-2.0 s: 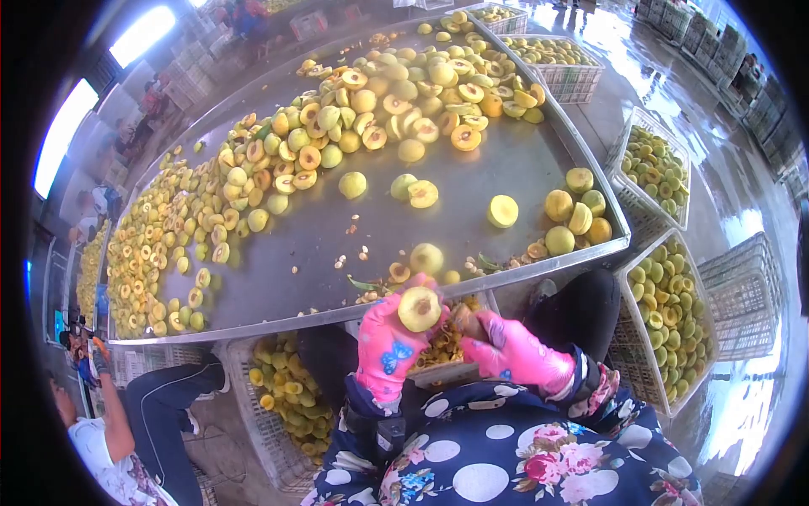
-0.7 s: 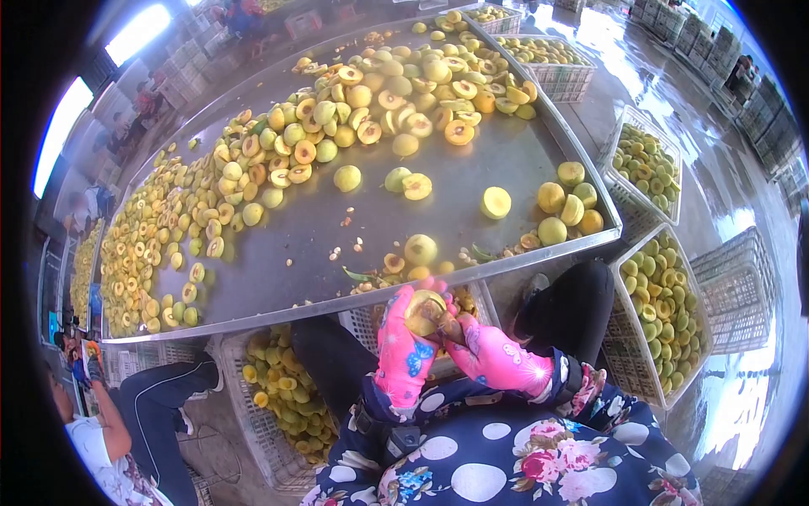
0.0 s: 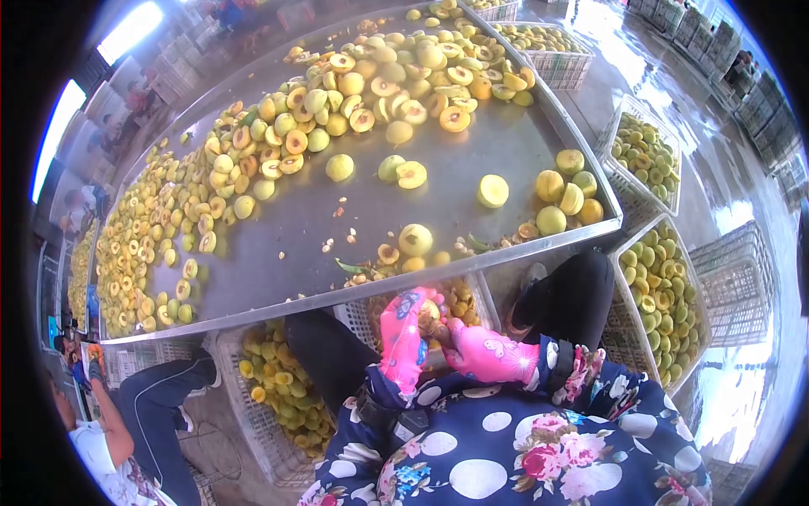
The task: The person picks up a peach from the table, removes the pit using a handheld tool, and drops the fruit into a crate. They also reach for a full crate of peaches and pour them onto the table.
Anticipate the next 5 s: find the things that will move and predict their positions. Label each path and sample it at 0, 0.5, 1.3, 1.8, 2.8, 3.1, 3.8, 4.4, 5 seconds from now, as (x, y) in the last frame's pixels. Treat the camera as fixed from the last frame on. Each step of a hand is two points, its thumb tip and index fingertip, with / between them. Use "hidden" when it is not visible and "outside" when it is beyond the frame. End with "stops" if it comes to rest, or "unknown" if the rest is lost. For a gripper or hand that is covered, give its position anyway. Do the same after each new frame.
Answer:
handheld pitting tool: (439, 330) (434, 330) (424, 329) (420, 335) (468, 327) (467, 304) (454, 282) (443, 316) (437, 318)
yellow peach half: (415, 240) (415, 240) (415, 240) (415, 240) (421, 230) (400, 248) (423, 297) (411, 300) (420, 309)
left hand: (419, 294)/(428, 292) (416, 295)/(425, 293) (401, 294)/(414, 294) (398, 297)/(416, 294) (435, 236)/(412, 218) (370, 236)/(402, 222) (390, 279)/(418, 266) (380, 276)/(412, 262) (393, 284)/(422, 275)
right hand: (446, 351)/(453, 339) (444, 350)/(445, 338) (429, 349)/(454, 363) (426, 353)/(434, 369) (472, 341)/(482, 344) (470, 327)/(470, 328) (447, 305)/(443, 296) (443, 340)/(448, 341) (438, 348)/(437, 337)

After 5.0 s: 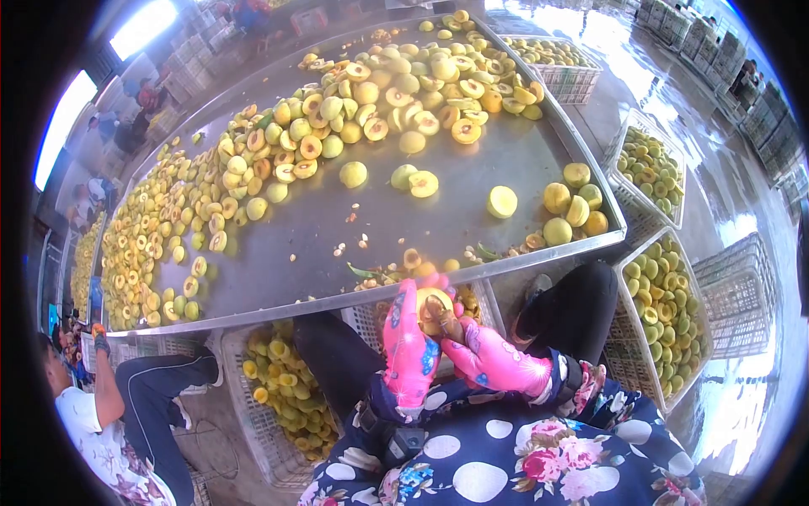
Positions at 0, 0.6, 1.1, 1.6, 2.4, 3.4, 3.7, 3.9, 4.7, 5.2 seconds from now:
handheld pitting tool: (446, 321) (447, 334) (421, 348) (441, 314) (494, 308) (450, 320) (437, 326) (429, 329) (389, 353) (364, 369)
yellow peach half: (431, 311) (438, 314) (407, 323) (273, 336) hidden hidden hidden hidden hidden hidden
yellow peach half: (422, 183) (422, 183) (422, 183) (422, 183) (436, 206) (437, 295) (432, 301) (424, 302) hidden hidden
left hand: (406, 287)/(433, 279) (421, 289)/(441, 295) (379, 300)/(403, 298) (260, 318)/(265, 312) (437, 199)/(437, 199) (421, 270)/(443, 273) (413, 280)/(434, 281) (397, 283)/(421, 281) (291, 324)/(288, 324) (307, 438)/(300, 434)
right hand: (446, 351)/(445, 340) (449, 352)/(460, 371) (436, 366)/(441, 381) (459, 344)/(457, 351) (491, 324)/(491, 328) (446, 339)/(446, 340) (442, 343)/(445, 358) (440, 344)/(439, 362) (396, 369)/(399, 375) (373, 391)/(375, 390)

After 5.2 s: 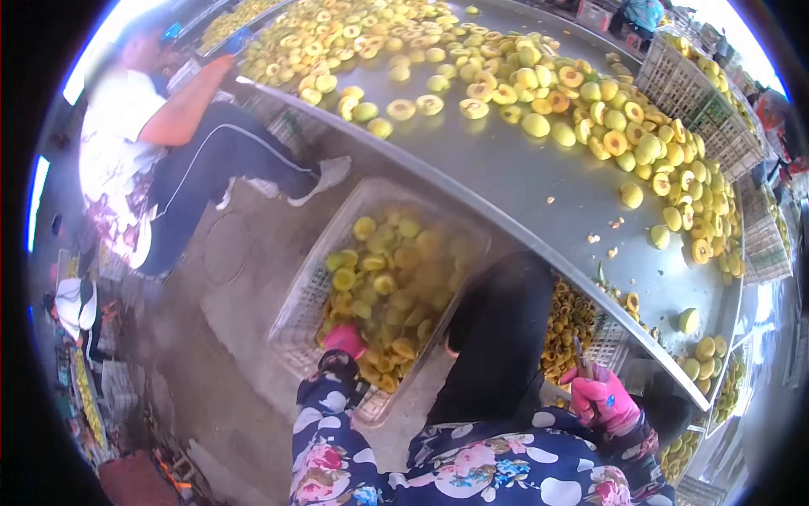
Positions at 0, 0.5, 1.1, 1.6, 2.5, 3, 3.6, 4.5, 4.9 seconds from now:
handheld pitting tool: (582, 361) (439, 234) (421, 235) (407, 236) hidden hidden (581, 329) (668, 409) (670, 410)
white plastic crate of peach halves: (383, 295) (370, 298) (359, 283) (347, 288) (365, 289) (374, 272) (421, 288) stops
left hand: (361, 336)/(354, 326) (308, 365)/(302, 370) (305, 367)/(300, 368) (295, 389)/(291, 391) (306, 375)/(298, 371) (312, 344)/(301, 342) (314, 332)/(300, 322) (690, 295)/(692, 276) (693, 309)/(691, 296)
right hand: (576, 385)/(567, 383) (438, 253)/(440, 242) (445, 224)/(449, 216) (408, 241)/(403, 225) (430, 223)/(444, 214) (402, 218)/(405, 209) (565, 343)/(564, 335) (664, 417)/(658, 406) (665, 418)/(660, 409)

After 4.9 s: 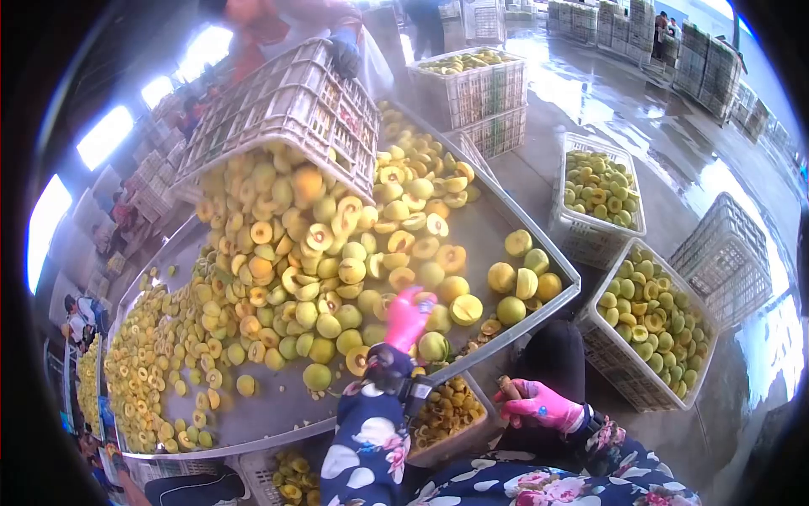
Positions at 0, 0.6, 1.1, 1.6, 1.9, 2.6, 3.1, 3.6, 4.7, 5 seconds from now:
handheld pitting tool: (508, 388) (449, 392) (431, 428) (428, 429) (425, 428) (415, 443) (431, 437) (445, 432) (417, 435) (416, 432)
yellow peach half: hidden (405, 399) (397, 419) (404, 425) (410, 422) (409, 422) (300, 464) hidden hidden hidden
yellow peach half: hidden (356, 393) (356, 393) (356, 393) (356, 393) (356, 393) (356, 393) (364, 385) (375, 420) (387, 426)
left hand: (428, 301)/(420, 291) (375, 392)/(401, 372) (368, 408)/(389, 391) (382, 412)/(397, 397) (388, 411)/(401, 399) (392, 409)/(403, 401) (289, 452)/(288, 445) (364, 379)/(346, 370) (356, 407)/(376, 393) (361, 413)/(387, 396)
right hand: (505, 406)/(497, 399) (439, 411)/(432, 398) (434, 449)/(431, 438) (431, 446)/(427, 445) (427, 445)/(420, 433) (417, 454)/(420, 464) (434, 449)/(442, 446) (449, 446)/(460, 437) (422, 451)/(425, 450) (418, 450)/(424, 451)

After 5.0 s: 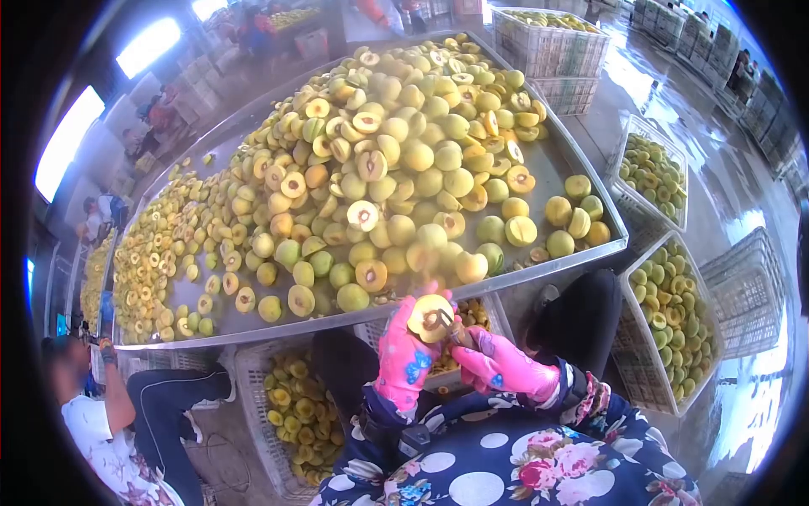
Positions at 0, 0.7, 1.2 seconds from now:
left hand: (403, 300)/(434, 288) (413, 303)/(434, 293) (425, 305)/(438, 297)

